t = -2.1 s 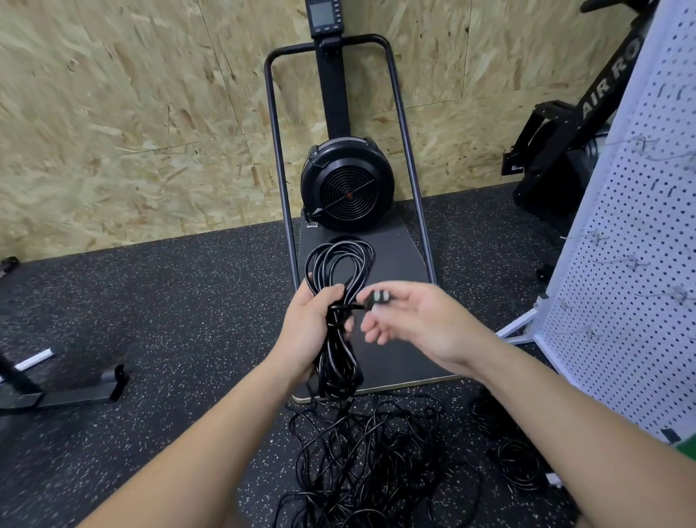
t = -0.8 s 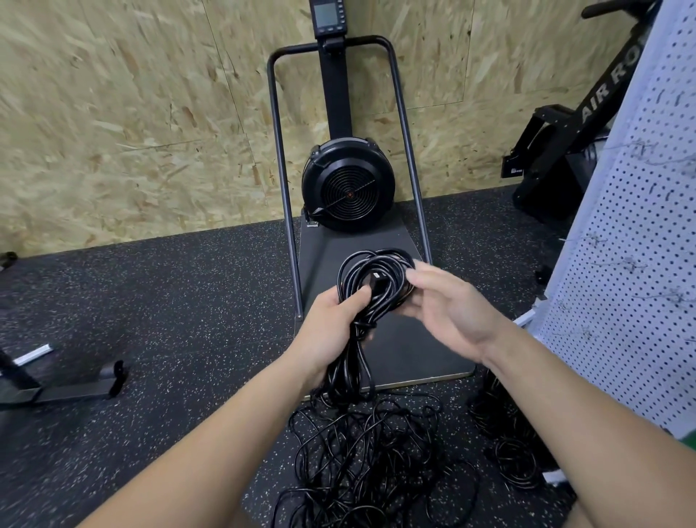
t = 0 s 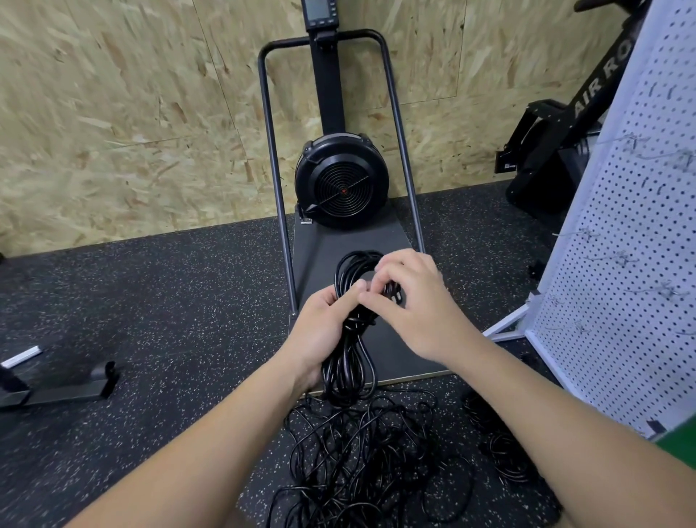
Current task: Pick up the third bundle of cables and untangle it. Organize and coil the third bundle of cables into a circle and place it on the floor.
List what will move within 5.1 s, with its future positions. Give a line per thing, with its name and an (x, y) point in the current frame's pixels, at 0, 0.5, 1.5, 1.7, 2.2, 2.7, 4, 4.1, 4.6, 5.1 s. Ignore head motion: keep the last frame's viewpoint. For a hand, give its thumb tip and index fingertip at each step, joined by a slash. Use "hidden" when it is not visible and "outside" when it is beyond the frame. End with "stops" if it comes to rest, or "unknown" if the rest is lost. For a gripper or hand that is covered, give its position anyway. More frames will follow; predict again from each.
coiled black power cable: (355, 324) (356, 324) (379, 362) (390, 352) (415, 337) (447, 359) (507, 365) (512, 382) (521, 404) (516, 411)
left hand: (366, 284)/(376, 299) (366, 304)/(376, 286) (412, 361)/(409, 332) (418, 349)/(415, 323) (441, 344)/(436, 330) (457, 344)/(455, 347) (514, 390)/(515, 391) (520, 405)/(520, 406) (523, 411)/(513, 410) (508, 416)/(491, 399)
right hand: (361, 294)/(372, 297) (383, 283)/(394, 286) (410, 255)/(412, 261) (398, 263)/(401, 274) (450, 251)/(429, 271) (476, 247)/(465, 269) (522, 315)/(512, 326) (530, 338)/(513, 345) (538, 369)/(532, 378) (521, 371)/(540, 380)

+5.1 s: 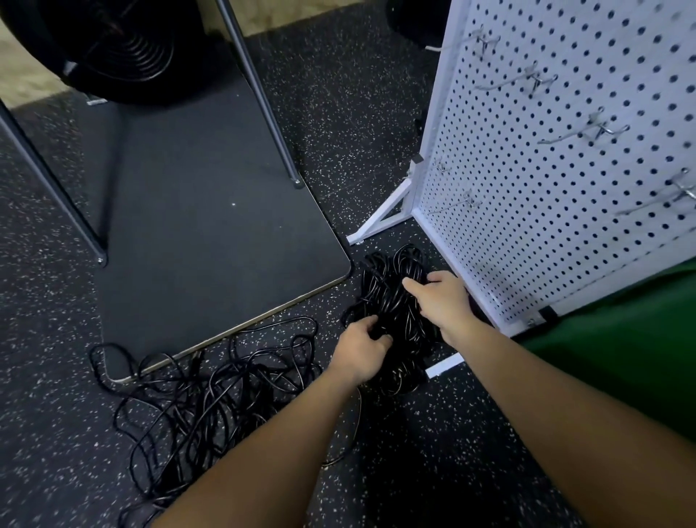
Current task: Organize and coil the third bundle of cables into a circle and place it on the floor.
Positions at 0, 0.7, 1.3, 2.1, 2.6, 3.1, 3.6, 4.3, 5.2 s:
coiled black power cable: (400, 324) (363, 414) stops
loose black power cable: hidden hidden hidden (111, 494) outside outside outside outside outside
left hand: (391, 335)/(373, 313) (243, 304)/(253, 326) (184, 435)/(197, 416) (96, 470)/(113, 441) outside unknown
right hand: (403, 276)/(426, 275) (267, 296)/(265, 306) (212, 401)/(189, 366) (28, 454)/(81, 443) outside outside outside unknown

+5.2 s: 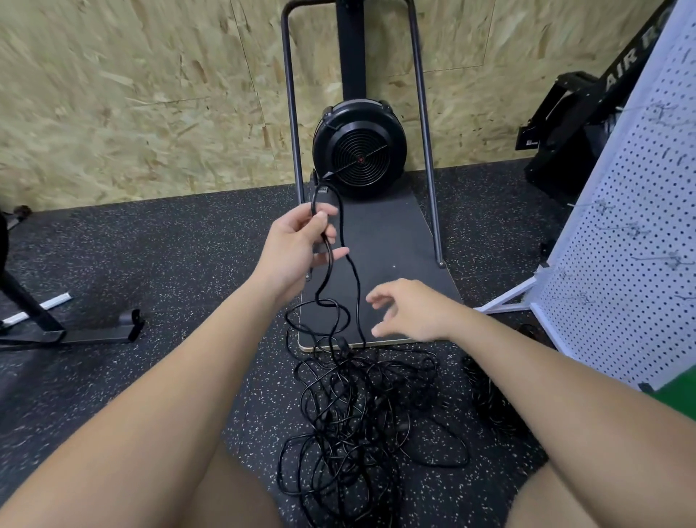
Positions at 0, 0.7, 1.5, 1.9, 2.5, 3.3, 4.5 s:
loose black power cable: (326, 267) (390, 270) (360, 232) (335, 123) (330, 212) (352, 113) (375, 225)
left hand: (324, 217)/(337, 219) (387, 327)/(382, 328) (378, 199)/(363, 225) (333, 53)/(336, 78) (323, 182)/(323, 206) (325, 78)/(337, 103) (371, 210)/(376, 237)
right hand: (372, 332)/(368, 301) (416, 188)/(405, 198) (409, 174)/(397, 201) (330, 318)/(344, 275) (375, 212)/(368, 231) (346, 258)/(363, 240) (390, 146)/(417, 141)

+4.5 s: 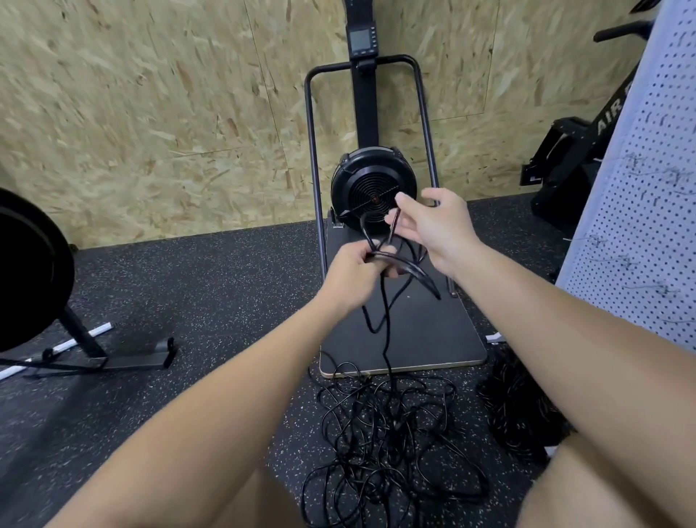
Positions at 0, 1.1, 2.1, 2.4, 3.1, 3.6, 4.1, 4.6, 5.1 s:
loose black power cable: (391, 261) (316, 202) (355, 227) (352, 196) (310, 177) (296, 175) (360, 275) (372, 272) (370, 188)
left hand: (388, 250)/(392, 271) (303, 170)/(312, 182) (357, 228)/(355, 231) (343, 185)/(346, 184) (297, 171)/(296, 171) (287, 148)/(284, 153) (365, 266)/(357, 275) (366, 263)/(363, 263) (366, 175)/(363, 169)
right hand: (402, 201)/(423, 194) (385, 314)/(382, 318) (397, 234)/(407, 214) (374, 338)/(386, 301) (374, 316)/(369, 300) (367, 330)/(363, 339) (380, 227)/(371, 230) (388, 267)/(388, 271) (371, 344)/(374, 347)

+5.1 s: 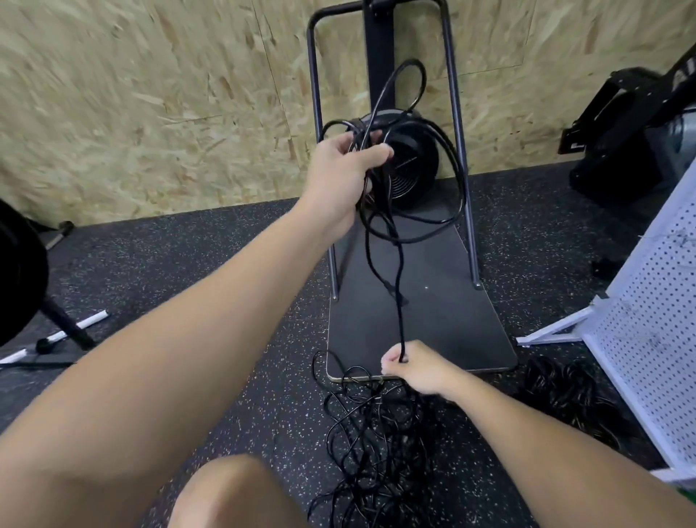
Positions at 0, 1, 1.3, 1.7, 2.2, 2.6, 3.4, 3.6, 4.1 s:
loose black power cable: (389, 174) (394, 300) (424, 311) (420, 278) (411, 179) (400, 272) (421, 304) (417, 258) (420, 146)
left hand: (386, 160)/(381, 149) (389, 297)/(386, 292) (434, 313)/(434, 302) (423, 266)/(421, 270) (406, 170)/(395, 170) (402, 252)/(384, 268) (428, 281)/(417, 270) (425, 226)/(419, 228) (416, 104)/(409, 119)
right hand: (387, 368)/(390, 372) (436, 250)/(424, 253) (448, 238)/(436, 241) (455, 293)/(450, 296) (425, 324)/(420, 337) (452, 258)/(446, 264) (461, 275)/(457, 276) (421, 331)/(426, 329) (400, 333)/(389, 344)

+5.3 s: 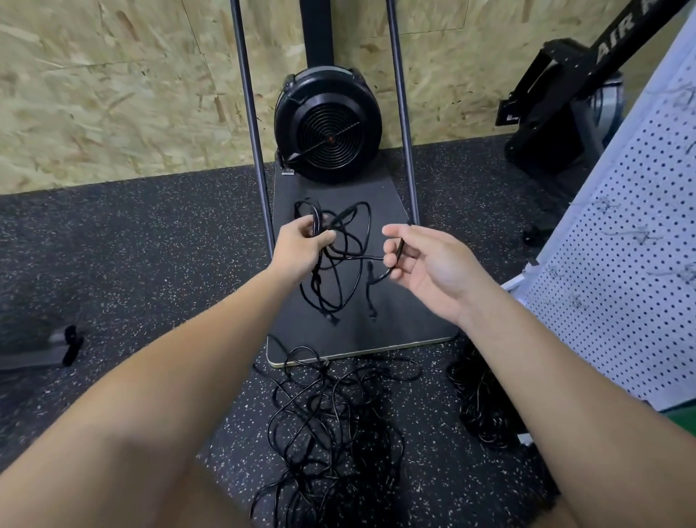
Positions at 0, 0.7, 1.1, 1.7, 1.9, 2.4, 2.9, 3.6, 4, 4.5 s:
loose black power cable: (335, 259) (370, 299) (349, 304) (349, 314) (342, 312) (365, 309) (374, 303) (371, 302) (317, 304) (328, 311)
left hand: (334, 235)/(331, 225) (364, 279)/(364, 291) (305, 302)/(295, 329) (317, 242)/(341, 267) (259, 216)/(289, 235) (338, 287)/(358, 293) (369, 282)/(374, 323) (366, 273)/(355, 306) (268, 215)/(275, 247) (285, 241)/(289, 270)
right hand: (402, 233)/(383, 237) (405, 242)/(392, 240) (472, 226)/(460, 223) (364, 267)/(345, 292) (351, 283)/(352, 311) (441, 170)/(435, 190) (452, 191)/(450, 211) (439, 185)/(429, 205) (311, 330)/(311, 360) (354, 295)/(353, 307)

